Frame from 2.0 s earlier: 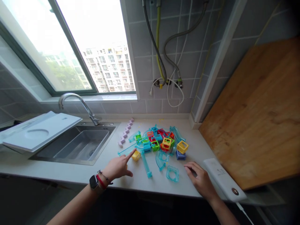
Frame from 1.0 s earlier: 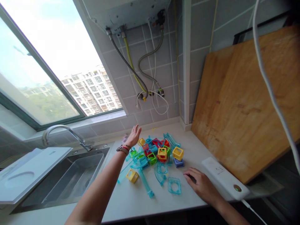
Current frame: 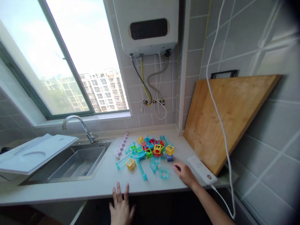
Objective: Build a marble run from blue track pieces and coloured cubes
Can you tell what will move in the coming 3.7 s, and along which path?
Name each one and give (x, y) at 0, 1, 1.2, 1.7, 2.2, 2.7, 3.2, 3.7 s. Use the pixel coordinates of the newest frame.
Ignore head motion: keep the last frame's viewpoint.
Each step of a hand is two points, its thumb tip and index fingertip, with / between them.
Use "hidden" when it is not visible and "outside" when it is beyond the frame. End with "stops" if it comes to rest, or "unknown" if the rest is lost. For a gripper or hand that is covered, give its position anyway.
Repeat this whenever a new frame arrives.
clear blue square track piece: (164, 174) (164, 174) (164, 174) (164, 174) (165, 172) (157, 159) (153, 160) (158, 161)
left hand: (130, 202)/(128, 184) outside outside outside unknown
right hand: (174, 166)/(173, 168) outside outside (174, 198)/(170, 197) (167, 176)/(165, 175) (160, 163)/(159, 157) (158, 164)/(156, 157) (157, 167)/(157, 163)

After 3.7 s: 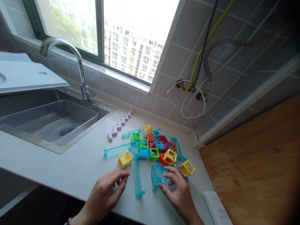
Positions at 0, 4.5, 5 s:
clear blue square track piece: (165, 176) (145, 116) (145, 116)
left hand: (127, 182)/(132, 178) (105, 180)/(108, 177) (113, 177)/(110, 186)
right hand: (162, 184)/(163, 179) (167, 181)/(162, 183) (164, 177)/(163, 182)

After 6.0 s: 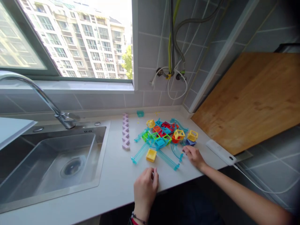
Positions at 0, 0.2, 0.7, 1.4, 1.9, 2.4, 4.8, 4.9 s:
yellow cube: (151, 155) (151, 155) (151, 155) (149, 159) (162, 157) (179, 129) hidden (173, 147)
yellow cube: (179, 134) (179, 134) (179, 134) (179, 134) (179, 134) (179, 136) (185, 128) (183, 127)
left hand: (155, 171)/(156, 177) (154, 171)/(155, 175) (155, 172)/(154, 174) (154, 160)/(149, 153) (169, 159)/(162, 150) (182, 128)/(179, 128) unknown
right hand: (185, 147)/(183, 153) (184, 148)/(182, 153) (184, 151)/(182, 155) (190, 152)/(188, 158) (195, 131)/(192, 129) (181, 138)/(176, 130) (192, 125)/(185, 122) (192, 126)/(186, 122)

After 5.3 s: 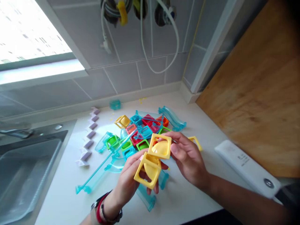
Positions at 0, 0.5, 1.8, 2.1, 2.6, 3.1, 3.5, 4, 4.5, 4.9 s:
yellow cube: (148, 171) (149, 171) (149, 176) (147, 176) (146, 179) (147, 182) (147, 199) (143, 183) (143, 182) (141, 190)
yellow cube: (160, 147) (156, 151) (152, 155) (146, 153) (145, 157) (145, 160) (146, 175) (134, 162) (133, 162) (132, 168)
yellow cube: (195, 143) (195, 143) (195, 143) (195, 143) (195, 143) (188, 134) (164, 152) (154, 152) (142, 160) (150, 165)
dark blue cube: (191, 156) (191, 156) (191, 156) (191, 156) (191, 156) (193, 144) (178, 171) (168, 169) (162, 176) (169, 177)
left hand: (147, 157)/(160, 153) (146, 155)/(159, 153) (142, 159)/(161, 150) (146, 163)/(160, 153) (151, 172)/(159, 156) (153, 172)/(160, 155) (150, 196)/(162, 167) (141, 171)/(152, 150) (142, 167)/(155, 148) (143, 180)/(154, 156)
right hand: (172, 146)/(164, 138) (167, 153)/(164, 145) (163, 155)/(156, 144) (218, 126)/(208, 121) (199, 144)/(203, 128) (193, 143)/(197, 140) (189, 166)/(191, 157) (169, 170)/(175, 162) (171, 178)/(164, 185) (173, 175)/(176, 154)

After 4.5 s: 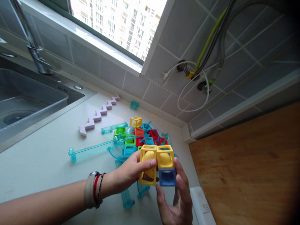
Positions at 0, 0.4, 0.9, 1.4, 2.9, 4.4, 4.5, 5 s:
yellow cube: (148, 175) (145, 180) (144, 178) (145, 185) (144, 206) outside outside outside
yellow cube: (149, 156) (147, 159) (146, 157) (150, 164) (155, 178) (165, 223) (165, 223) outside
yellow cube: (165, 156) (162, 164) (159, 162) (164, 173) (178, 202) outside outside outside
dark blue cube: (167, 177) (162, 184) (181, 187) (177, 183) stops
left hand: (158, 162)/(164, 156) (158, 171)/(164, 161) (155, 159)/(165, 163) (160, 170)/(165, 167) (163, 202)/(164, 180) outside (103, 213)/(100, 205) (137, 124)/(134, 115)
right hand: (163, 186)/(176, 180) (165, 185)/(175, 169) (182, 187)/(180, 173) (172, 187)/(180, 167) (171, 215)/(183, 177) outside/(171, 204) outside/(171, 204) outside/(173, 206)

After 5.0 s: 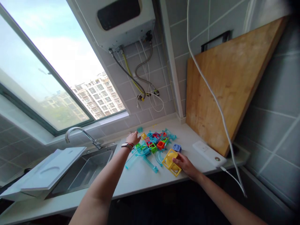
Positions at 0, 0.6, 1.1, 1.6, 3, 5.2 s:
yellow cube: (144, 136) (141, 132) (158, 169) (163, 169) (161, 169) (160, 173)
yellow cube: (175, 169) (176, 169) (173, 163) (176, 165) (165, 174) (161, 180)
yellow cube: (168, 162) (168, 162) (170, 153) (172, 156) (171, 168) (170, 175)
yellow cube: (172, 155) (173, 154) (178, 151) (180, 153) (167, 161) (167, 169)
left hand: (141, 137)/(138, 134) (142, 133)/(142, 133) (158, 169)/(156, 174) (166, 170)/(164, 168) (164, 171)/(161, 167) (168, 182)/(156, 164)
right hand: (174, 159)/(171, 156) (174, 157)/(171, 156) (176, 155)/(174, 153) (176, 156)/(176, 153) (170, 169)/(168, 160) (168, 181)/(167, 169)

